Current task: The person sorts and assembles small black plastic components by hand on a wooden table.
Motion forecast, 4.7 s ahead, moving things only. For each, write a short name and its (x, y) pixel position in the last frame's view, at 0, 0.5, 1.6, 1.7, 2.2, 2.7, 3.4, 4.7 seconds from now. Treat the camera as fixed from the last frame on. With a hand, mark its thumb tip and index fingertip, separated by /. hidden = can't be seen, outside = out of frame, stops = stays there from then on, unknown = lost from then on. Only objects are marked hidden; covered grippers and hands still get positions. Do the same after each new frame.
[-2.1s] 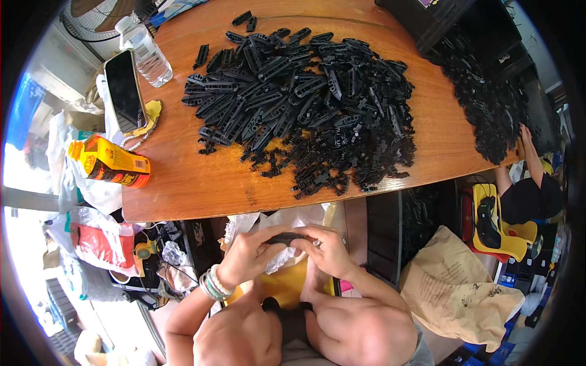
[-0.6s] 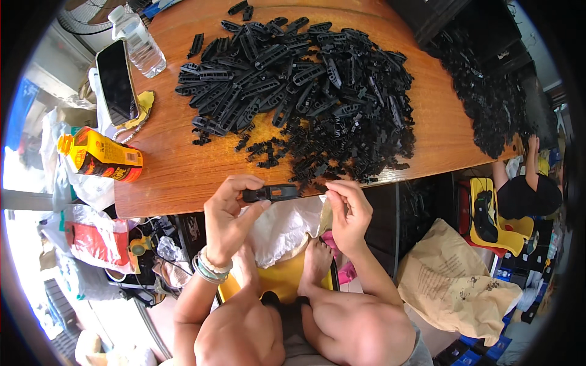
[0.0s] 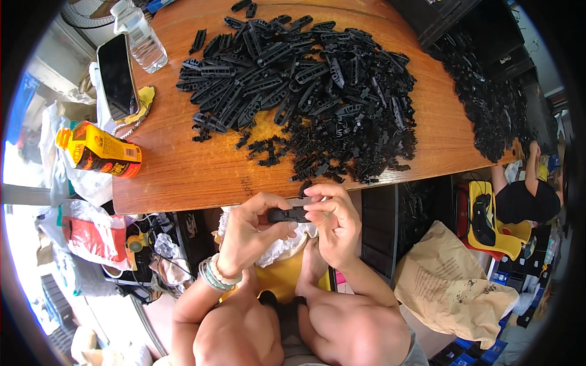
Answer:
long black plastic housing: hidden hidden hidden hidden (267, 148) (336, 213) (391, 201) (275, 229)
small black plastic clip: (305, 188) (305, 188) (299, 188) (299, 189) (312, 184) (386, 190) (403, 204) (281, 231)
left hand: (291, 227)/(286, 208) (282, 226)/(280, 210) (257, 87)/(254, 84) (255, 89)/(250, 87) (254, 148)/(257, 155) (327, 212)/(327, 217) (348, 223)/(350, 214) (276, 241)/(265, 221)
right hand: (303, 212)/(306, 207) (297, 221)/(297, 208) (304, 195)/(307, 190) (303, 196)/(306, 192) (313, 193)/(321, 185) (390, 193)/(386, 183) (399, 203)/(399, 198) (291, 235)/(290, 225)

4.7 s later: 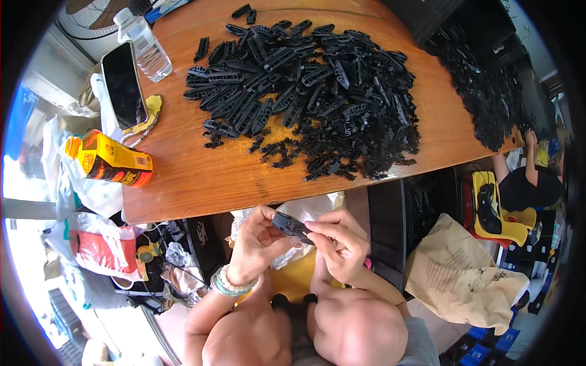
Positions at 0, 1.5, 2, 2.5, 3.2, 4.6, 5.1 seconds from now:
long black plastic housing: (262, 116) (262, 116) (262, 116) (273, 138) (290, 171) (282, 215) hidden
small black plastic clip: hidden hidden hidden (343, 178) (321, 194) hidden hidden
left hand: (294, 239)/(282, 221) (295, 238)/(293, 226) (250, 158)/(244, 152) (265, 123)/(257, 114) (274, 174)/(278, 171) (240, 136)/(236, 130) (249, 124)/(248, 125)
right hand: (309, 233)/(308, 223) (310, 237)/(310, 221) (341, 185)/(343, 173) (345, 185)/(351, 182) (325, 198)/(333, 187) (334, 181)/(333, 171) (338, 166)/(343, 161)

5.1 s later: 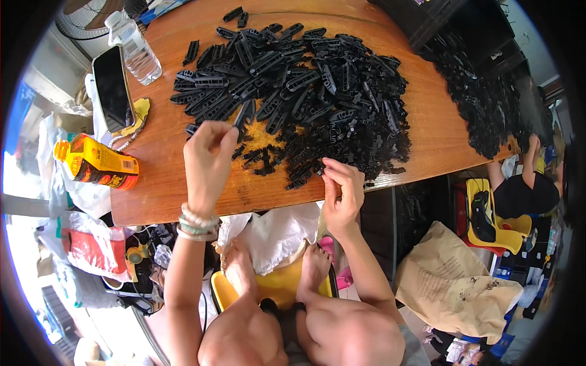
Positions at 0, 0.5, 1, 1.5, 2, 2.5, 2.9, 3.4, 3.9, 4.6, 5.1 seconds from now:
long black plastic housing: (242, 116) (276, 181) (278, 205) (279, 209) (269, 244) hidden hidden hidden hidden hidden hidden
long black plastic housing: hidden (223, 113) (223, 113) (223, 113) (223, 113) (257, 148) (288, 180) (301, 205) (300, 213) (293, 211) (255, 221)
small black plastic clip: (320, 168) (313, 181) (290, 204) hidden hidden hidden hidden hidden hidden hidden hidden
small black plastic clip: hidden hidden hidden hidden hidden hidden (332, 184) (309, 210) (307, 211) hidden hidden
left hand: (231, 130)/(231, 131) (252, 177)/(264, 171) (283, 213)/(282, 194) (280, 217)/(281, 200) (245, 190)/(240, 176) (226, 114)/(218, 111) (271, 178)/(276, 181) (292, 203)/(295, 189) (303, 225)/(305, 199) (292, 220)/(293, 202) (188, 130)/(189, 120)
right hand: (323, 174)/(327, 169) (317, 188)/(321, 182) (301, 211)/(303, 204) (295, 216)/(292, 201) (298, 227)/(297, 217) (324, 181)/(327, 175) (344, 185)/(342, 175) (320, 215)/(319, 204) (317, 214)/(317, 203) (304, 218)/(302, 202) (300, 211)/(297, 198)

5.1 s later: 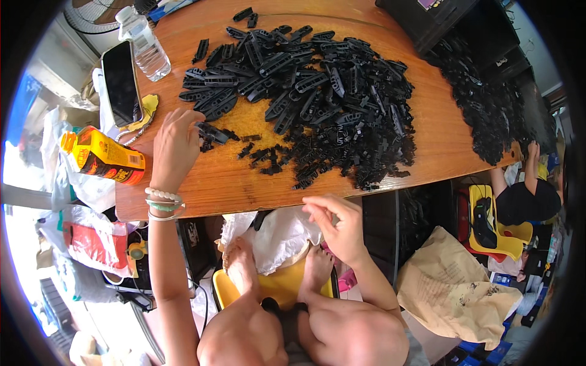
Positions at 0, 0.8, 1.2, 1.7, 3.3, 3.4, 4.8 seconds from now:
long black plastic housing: (213, 133) (215, 148) (245, 184) (274, 204) (284, 244) (281, 241) hidden
small black plastic clip: hidden (262, 138) (259, 178) (280, 198) hidden hidden hidden
left hand: (197, 126)/(198, 116) (215, 160)/(210, 146) (249, 193)/(245, 173) (281, 213)/(274, 181) (253, 225)/(246, 214) (245, 218)/(235, 213) (263, 193)/(255, 172)
right hand: (306, 211)/(303, 198) (270, 143)/(271, 141) (279, 185)/(271, 172) (294, 200)/(291, 189) (289, 237)/(286, 225) (288, 240)/(284, 228) (303, 172)/(300, 162)

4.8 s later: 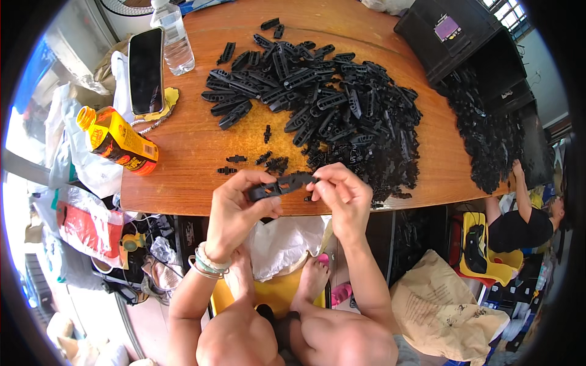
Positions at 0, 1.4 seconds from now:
long black plastic housing: (277, 188) (287, 207)
small black plastic clip: (306, 178) (301, 204)
left hand: (276, 200)/(270, 180) (291, 213)/(288, 199)
right hand: (316, 184)/(315, 174) (306, 207)/(310, 201)

